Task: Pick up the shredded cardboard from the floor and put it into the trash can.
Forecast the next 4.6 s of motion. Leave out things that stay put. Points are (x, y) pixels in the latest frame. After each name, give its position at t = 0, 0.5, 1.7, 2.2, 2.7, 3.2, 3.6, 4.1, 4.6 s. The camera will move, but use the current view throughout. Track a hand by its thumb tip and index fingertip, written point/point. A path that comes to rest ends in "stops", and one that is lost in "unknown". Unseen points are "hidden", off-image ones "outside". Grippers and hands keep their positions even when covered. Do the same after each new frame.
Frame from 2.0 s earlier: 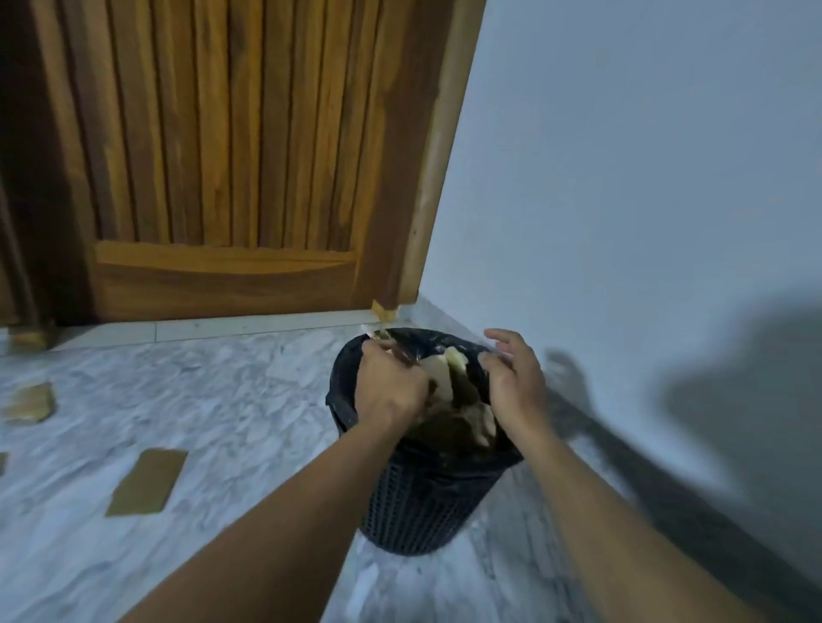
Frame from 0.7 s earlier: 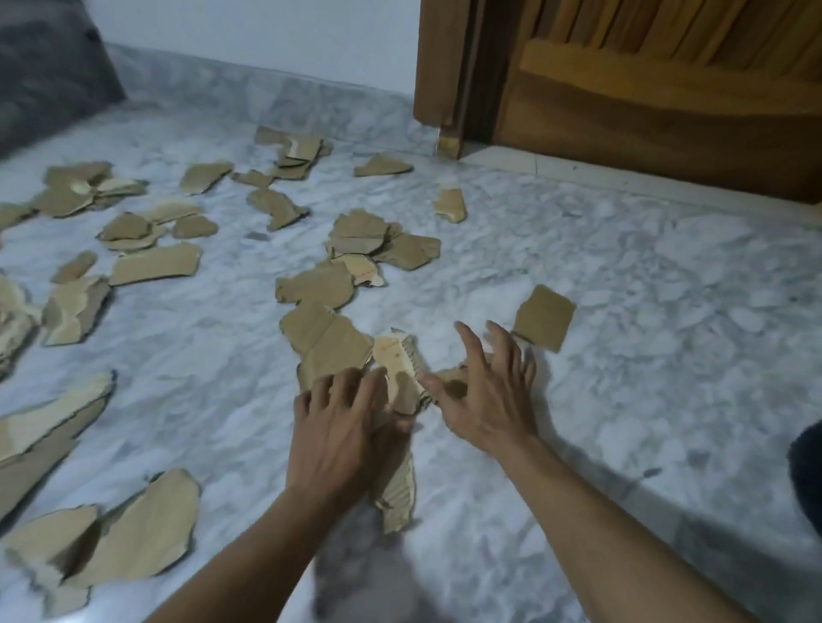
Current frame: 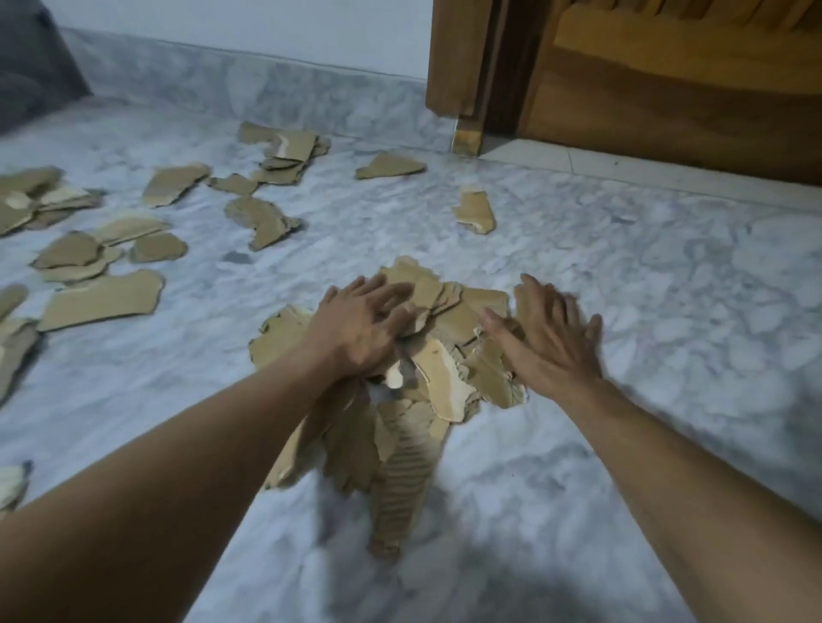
black mesh trash can with liner: outside outside outside outside outside (711, 338) (635, 327) (752, 335) (752, 335)
bunch of torn cardboard scraps: (417, 360) (355, 432) outside hidden outside outside outside outside hidden
left hand: (416, 300)/(415, 283) (334, 396)/(255, 366) unknown
right hand: (486, 309)/(519, 282) (352, 398)/(399, 330) unknown

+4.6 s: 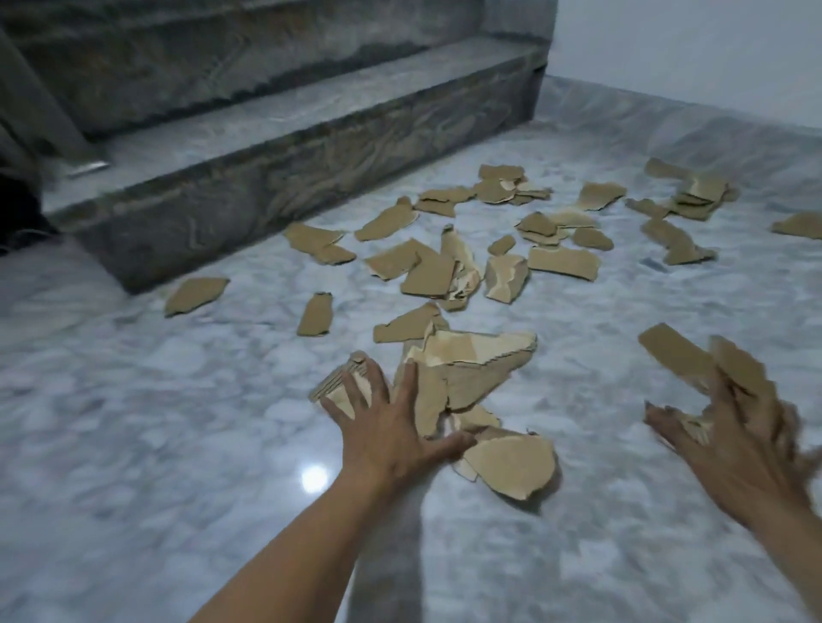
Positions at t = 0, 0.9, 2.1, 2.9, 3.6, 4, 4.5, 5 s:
bunch of torn cardboard scraps: (443, 272) (442, 281) outside hidden hidden hidden hidden outside
bunch of large cardboard scraps: (430, 372) (444, 357) (444, 357) (444, 357) (484, 363) (480, 343) (478, 348) (633, 294)
left hand: (470, 430)/(406, 353) (418, 257)/(389, 245) outside outside (477, 385)/(426, 329) (498, 365)/(428, 307) (493, 392)/(447, 335) (651, 326)/(645, 257)
right hand: (655, 408)/(710, 365) (445, 253)/(479, 235) outside outside (491, 396)/(524, 331) (498, 293)/(528, 271) (490, 341)/(500, 301) (692, 286)/(692, 231)

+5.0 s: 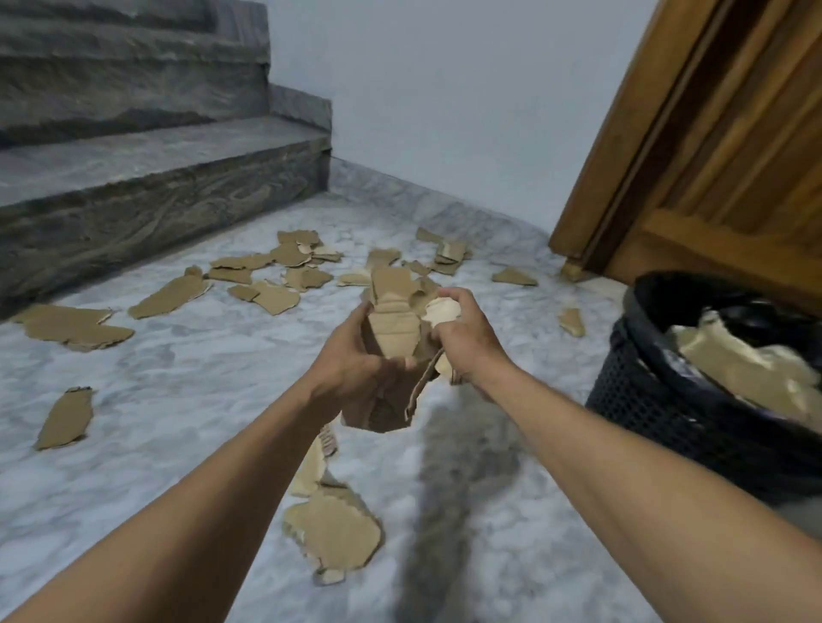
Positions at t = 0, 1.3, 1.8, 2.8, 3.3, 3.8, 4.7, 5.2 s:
bunch of large cardboard scraps: (398, 347) outside hidden hidden hidden hidden hidden hidden
handful of brown cardboard scraps: (74, 328) (74, 328) (74, 328) (104, 297) (171, 281) (193, 277) (245, 302) (365, 260)
handful of pale cardboard scraps: (331, 527) (331, 527) (317, 433) (281, 313) (302, 304) (307, 301) (347, 353) (513, 316)
left hand: (408, 372)/(395, 320) (394, 378)/(394, 356) (156, 428)/(119, 394) (167, 316)/(132, 271) (213, 294)/(185, 269) (235, 283)/(209, 255) (262, 302)/(254, 271) (395, 251)/(390, 248)
right hand: (437, 335)/(434, 293) (500, 348)/(524, 298) (226, 459)/(263, 405) (204, 300)/(242, 262) (228, 271)/(266, 254) (250, 267)/(274, 258) (301, 304)/(327, 302) (468, 244)/(502, 241)

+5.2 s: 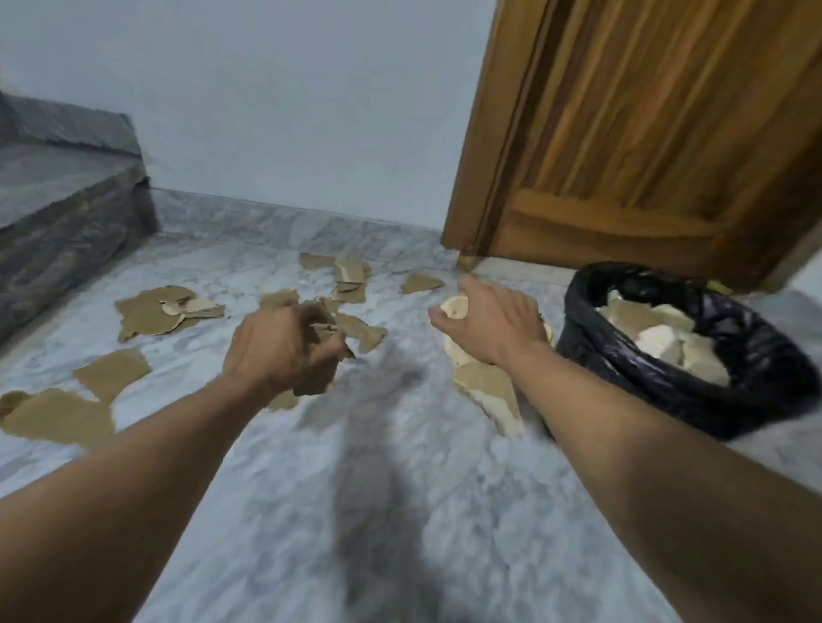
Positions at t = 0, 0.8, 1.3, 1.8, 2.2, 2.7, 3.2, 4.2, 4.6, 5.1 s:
handful of brown cardboard scraps: (306, 353) (702, 326) hidden hidden hidden hidden hidden hidden hidden hidden
handful of pale cardboard scraps: (485, 360) (761, 371) hidden hidden hidden hidden hidden hidden hidden hidden
bunch of small cardboard scraps: (164, 311) (164, 311) (164, 311) (164, 311) (183, 300) (214, 286) (257, 305) (250, 333) (259, 347) (360, 304)
left hand: (348, 337)/(334, 329) (772, 227)/(705, 244) (445, 252)/(426, 258) (177, 353)/(116, 320) (202, 339)/(155, 287) (240, 302)/(223, 284) (247, 292)/(239, 281) (227, 311)/(200, 307) (231, 324)/(229, 315) (343, 277)/(329, 256)
right hand: (432, 307)/(456, 289) outside (549, 227)/(560, 215) (262, 350)/(305, 305) (238, 338)/(257, 287) (259, 311)/(291, 292) (275, 294)/(295, 283) (239, 307)/(266, 296) (259, 331)/(262, 319) (372, 283)/(367, 262)

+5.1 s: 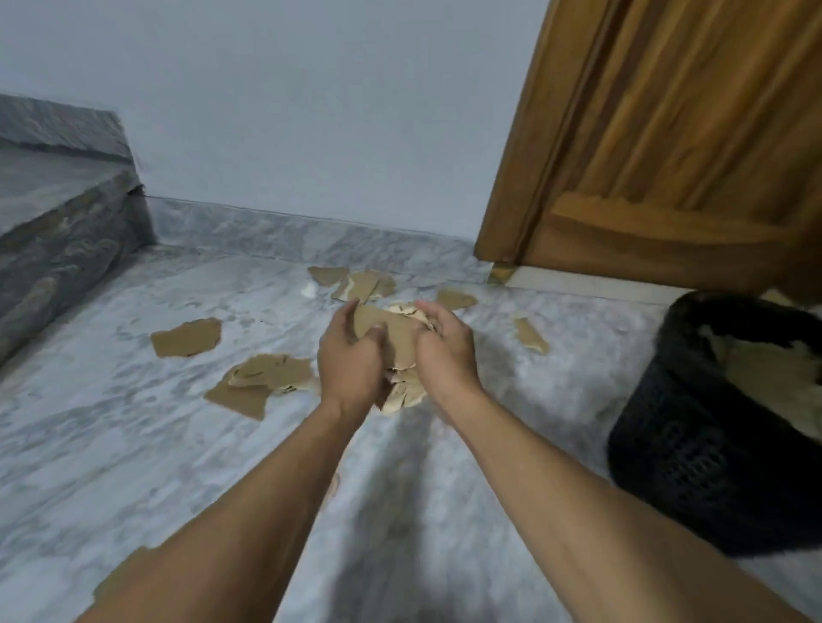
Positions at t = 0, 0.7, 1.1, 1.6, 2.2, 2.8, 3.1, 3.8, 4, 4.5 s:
bunch of small cardboard scraps: (396, 349) outside outside hidden hidden hidden hidden hidden hidden hidden
stack of flat cardboard scraps: (259, 382) (259, 382) (259, 382) (259, 382) (261, 372) (272, 414) (296, 454) (346, 543) (343, 557) (338, 569)
left hand: (379, 324)/(359, 294) outside/(812, 267) (447, 376)/(422, 340) (320, 465)/(230, 410) (265, 380)/(231, 320) (303, 429)/(253, 380) (283, 431)/(249, 416) (332, 525)/(294, 508) (332, 539)/(294, 504) (300, 561)/(289, 526)
right hand: (415, 330)/(407, 301) outside (584, 307)/(586, 273) (353, 382)/(392, 337) (257, 365)/(272, 334) (289, 400)/(290, 382) (320, 445)/(320, 395) (348, 503)/(394, 479) (340, 523)/(372, 495) (325, 525)/(357, 489)

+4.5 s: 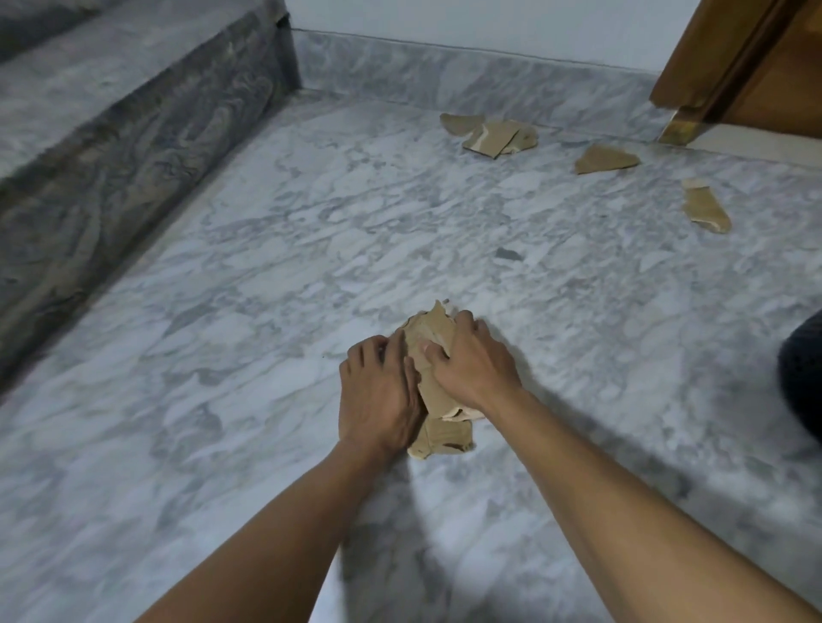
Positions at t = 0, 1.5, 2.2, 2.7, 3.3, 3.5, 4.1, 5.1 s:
stack of flat cardboard scraps: (434, 379) outside outside outside hidden hidden hidden hidden
small cluster of cardboard scraps: (492, 136) (492, 136) (492, 136) (492, 136) (502, 120) (494, 132) (504, 143) (536, 210)
small brown cardboard scraps: (705, 207) (705, 207) (705, 207) (705, 207) (687, 193) (635, 165) (617, 176) (638, 237)
left hand: (404, 358)/(396, 335) outside outside (783, 70)/(768, 85) (544, 114)/(512, 91) (542, 130)/(505, 107) (538, 140)/(504, 117) (576, 173)/(547, 170)
right hand: (427, 338)/(457, 320) outside outside outside (653, 144)/(708, 150) (595, 130)/(641, 122) (599, 164)/(610, 144) (624, 212)/(685, 189)

